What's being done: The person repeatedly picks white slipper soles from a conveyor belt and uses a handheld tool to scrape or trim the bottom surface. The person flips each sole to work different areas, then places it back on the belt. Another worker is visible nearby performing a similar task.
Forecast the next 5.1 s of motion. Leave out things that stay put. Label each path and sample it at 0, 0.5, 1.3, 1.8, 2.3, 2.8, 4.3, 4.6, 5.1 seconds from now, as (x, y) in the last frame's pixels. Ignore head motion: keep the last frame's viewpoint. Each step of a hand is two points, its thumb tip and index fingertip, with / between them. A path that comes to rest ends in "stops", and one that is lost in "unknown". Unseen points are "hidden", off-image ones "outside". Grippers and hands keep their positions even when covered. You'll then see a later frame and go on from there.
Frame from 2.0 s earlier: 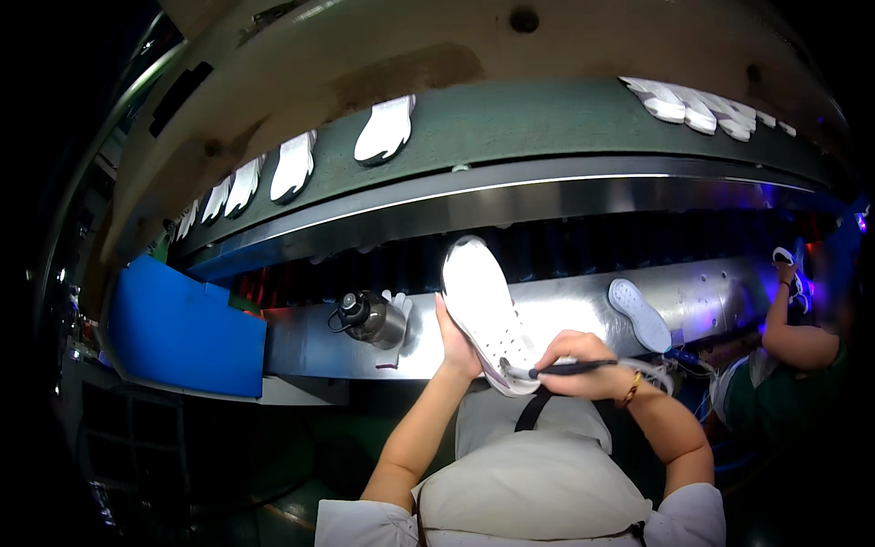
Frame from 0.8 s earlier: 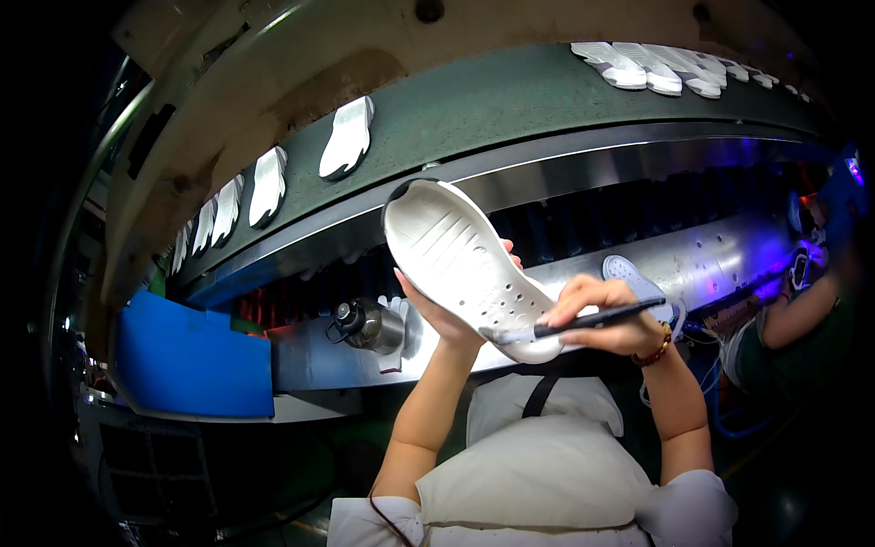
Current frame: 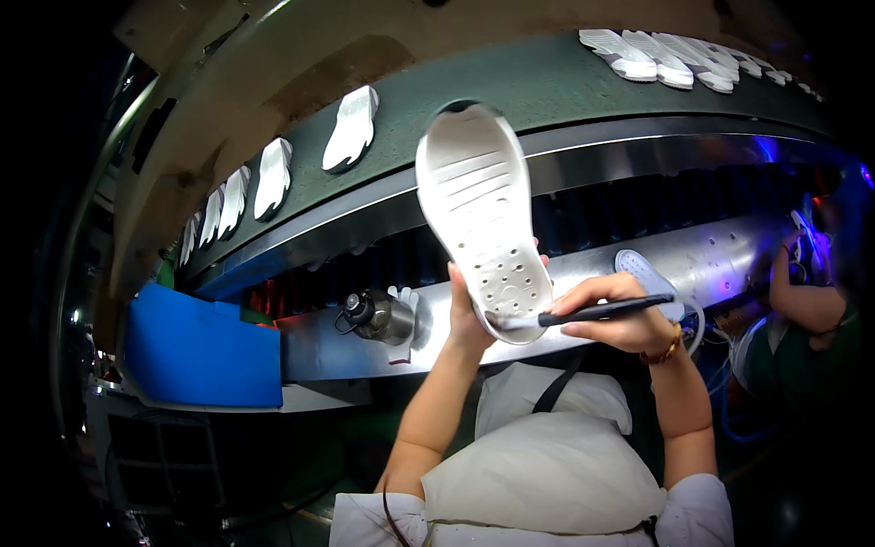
black-handled brush: (588, 313) (635, 337) (629, 357) (625, 320) (629, 347) (624, 340) (660, 302) (655, 328) (672, 313)
white shoe sole with black toe: (484, 222) (574, 287) (548, 304) (519, 293) (536, 293) (530, 267) (607, 228) (630, 285) (611, 311)
left hand: (442, 266)/(510, 233) (537, 289)/(562, 283) (495, 281)/(524, 295) (476, 257)/(533, 236) (476, 259)/(547, 235) (458, 253)/(534, 220) (551, 252)/(583, 243) (600, 270)/(613, 283) (596, 292)/(596, 305)
right hand: (568, 339)/(560, 321) (609, 362)/(594, 348) (617, 365)/(606, 353) (616, 333)/(613, 315) (606, 345)/(604, 331) (603, 351)/(600, 334) (636, 341)/(627, 327) (648, 352)/(638, 341) (663, 336)/(654, 326)

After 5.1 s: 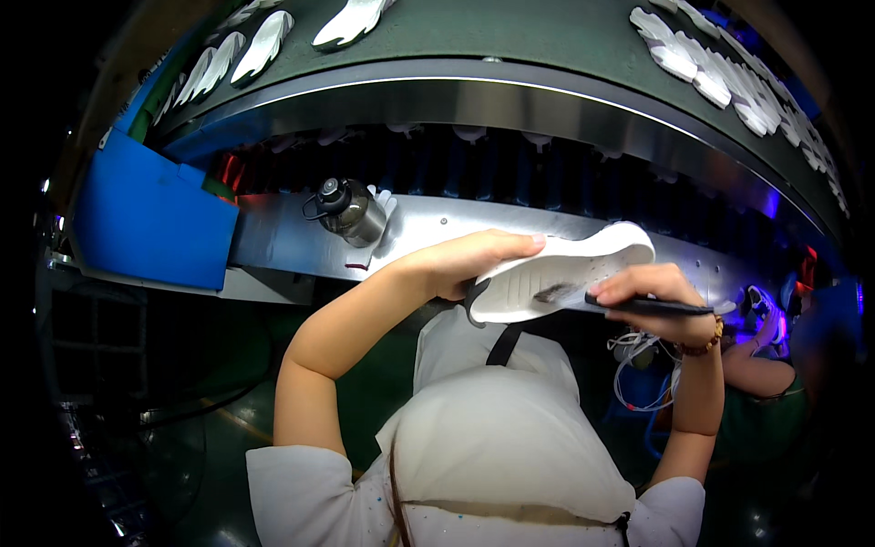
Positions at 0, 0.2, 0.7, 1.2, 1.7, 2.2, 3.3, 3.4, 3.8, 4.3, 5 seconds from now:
black-handled brush: (626, 302) (626, 318) (605, 292) (654, 301) (644, 332) (651, 316) (566, 284) (575, 312) (609, 287) (617, 290) (606, 283)
white shoe sole with black toe: (561, 273) (549, 279) (559, 276) (492, 30) (643, 51) hidden (463, 1) stops
white shoe sole with black toe: (663, 44) (663, 44) (663, 44) (663, 44) (663, 44) (591, 109) (528, 229) (520, 229) (549, 242) (555, 207) (553, 164)
left hand: (551, 243)/(547, 262) (534, 245)/(537, 264) (526, 251)/(552, 265) (423, 40)/(490, 39) (678, 80)/(660, 46) (550, 112)/(537, 92) (484, 200)/(535, 201) (478, 198)/(533, 202) (495, 200)/(570, 206) (479, 170)/(578, 177) (488, 184)/(567, 172)
right hand: (608, 323)/(603, 308) (608, 327)/(601, 307) (595, 278)/(599, 267) (668, 311)/(664, 298) (653, 344)/(652, 332) (652, 323)/(659, 312) (551, 278)/(555, 264) (560, 310)/(559, 294) (592, 280)/(590, 262) (599, 299)/(598, 280) (590, 293)/(594, 272)

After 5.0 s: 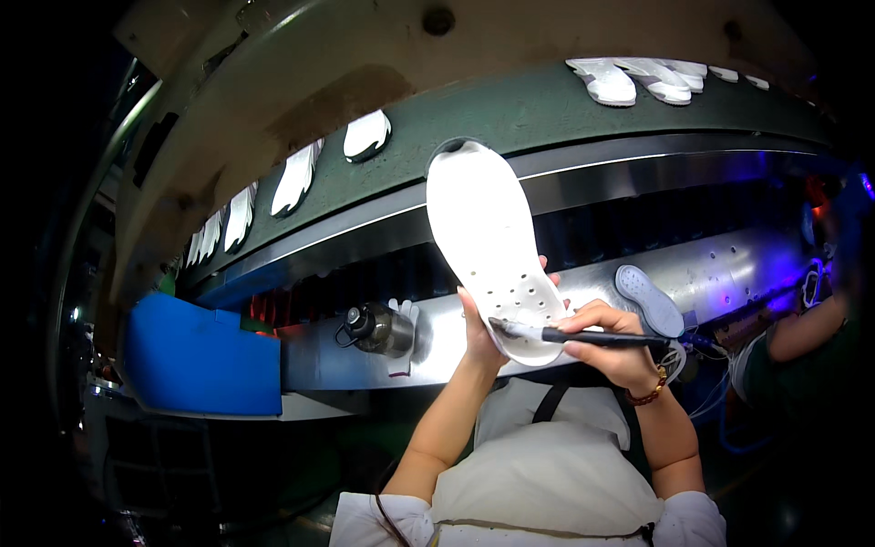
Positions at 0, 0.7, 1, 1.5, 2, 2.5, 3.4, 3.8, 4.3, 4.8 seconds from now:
black-handled brush: (580, 336) (613, 359) (629, 356) (638, 332) (654, 355) (617, 388) (601, 313) (621, 322) (656, 334) (686, 306)
white shoe sole with black toe: (492, 250) (568, 268) (579, 304) (552, 308) (515, 279) (518, 287) (533, 219) (568, 224) (611, 302) (612, 310)
left hand: (441, 292)/(516, 247) (530, 264)/(558, 268) (550, 305)/(569, 283) (509, 301)/(544, 291) (450, 251)/(515, 241) (452, 261)/(527, 235) (461, 273)/(532, 235) (504, 249)/(544, 237) (588, 277)/(599, 293) (591, 301)/(590, 305)
right hand: (568, 351)/(563, 331) (600, 379)/(587, 367) (614, 369)/(600, 358) (625, 350)/(620, 339) (629, 364)/(626, 349) (595, 383)/(590, 373) (595, 327)/(591, 308) (599, 339)/(587, 325) (648, 353)/(633, 344) (680, 324)/(670, 314)

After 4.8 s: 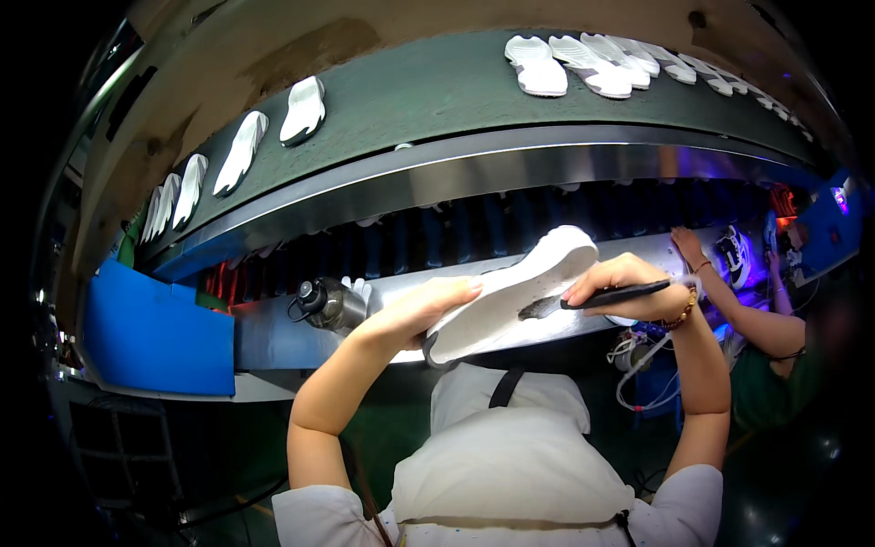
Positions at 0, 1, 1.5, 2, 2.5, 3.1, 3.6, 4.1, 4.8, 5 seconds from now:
black-handled brush: (596, 298) (587, 320) (585, 263) (601, 304) (590, 305) (595, 290) (559, 317) (608, 261) (551, 249) (565, 319)
white shoe sole with black toe: (511, 297) (479, 292) (498, 294) (445, 164) hidden hidden (386, 88) stops
white shoe sole with black toe: (536, 66) (536, 66) (536, 66) (536, 66) (523, 115) (502, 193) (523, 300) (500, 279) (541, 282) (501, 270)
left hand: (484, 285)/(495, 291) (447, 321)/(464, 298) (440, 301)/(483, 290) (383, 186)/(436, 170) (548, 84)/(533, 67) (471, 270)/(487, 228) (507, 286)/(526, 292) (438, 263)/(512, 253) (485, 255)/(533, 249) (448, 246)/(500, 235)
right hand: (589, 316)/(577, 305) (574, 307)/(566, 273) (566, 280)/(539, 253) (592, 299)/(605, 254) (582, 305)/(597, 258) (587, 291)/(607, 238) (556, 315)/(520, 288) (596, 271)/(595, 248) (539, 253)/(536, 241) (549, 325)/(542, 313)

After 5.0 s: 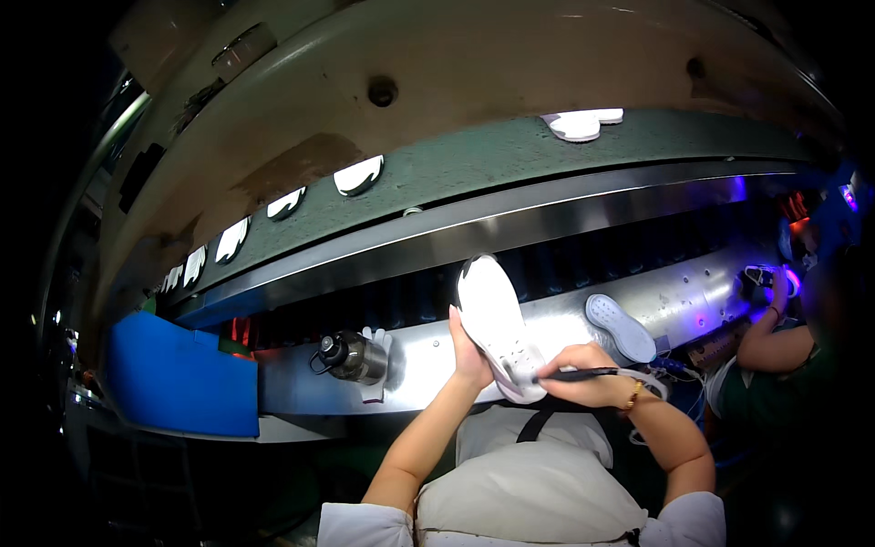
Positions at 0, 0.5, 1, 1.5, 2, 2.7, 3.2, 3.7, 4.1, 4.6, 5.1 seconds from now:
black-handled brush: (563, 376) (597, 335) (590, 369) (594, 348) (585, 348) (611, 376) (610, 353) (625, 362) (598, 400) (613, 357) (602, 365)
white shoe sole with black toe: (500, 328) (528, 334) (510, 303) (498, 269) (495, 256) (558, 337) (539, 339) (504, 316) (518, 315) (519, 299) (567, 257)
left hand: (449, 305)/(501, 290) (466, 296)/(538, 283) (426, 286)/(511, 254) (413, 289)/(504, 240) (437, 298)/(510, 259) (539, 320)/(565, 319) (509, 310)/(527, 327) (446, 271)/(512, 262) (451, 279)/(523, 259) (418, 272)/(504, 236) (465, 317)/(540, 274)
right hand: (547, 383)/(541, 371) (563, 343)/(555, 326) (574, 380)/(566, 363) (583, 365)/(580, 346) (570, 373)/(562, 353) (597, 396)/(584, 387) (605, 373)/(597, 361) (611, 373)/(605, 355) (574, 396)/(568, 383) (596, 381)/(592, 364) (595, 378)/(592, 360)

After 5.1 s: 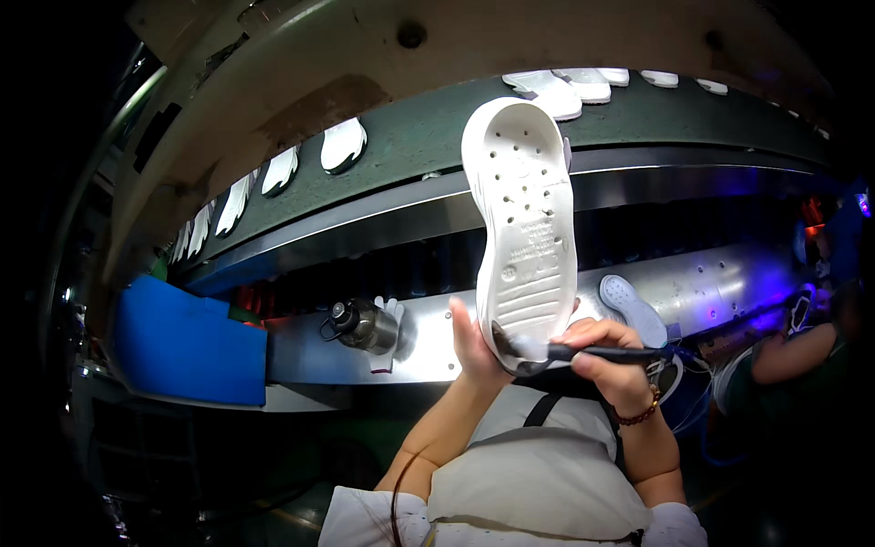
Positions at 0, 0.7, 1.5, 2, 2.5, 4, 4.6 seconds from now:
black-handled brush: (582, 353) (622, 364) (639, 295) (649, 321) (654, 327) (598, 348) (609, 332)
white shoe sole with black toe: (522, 235) (580, 299) (578, 298) (485, 172) hidden (427, 121) (427, 121)
white shoe sole with black toe: (547, 93) (547, 93) (547, 93) (547, 93) (547, 93) (538, 298) (560, 292)
left hand: (438, 292)/(524, 252) (545, 277)/(566, 291) (533, 286)/(564, 296) (432, 173)/(487, 162) (551, 125)/(539, 118) (482, 278)/(538, 270) (486, 265)/(558, 252)
right hand: (574, 367)/(571, 347) (600, 382)/(589, 369) (622, 299)/(615, 291) (652, 321)/(640, 316) (647, 334)/(652, 314) (582, 351)/(579, 340) (587, 348)/(584, 330)

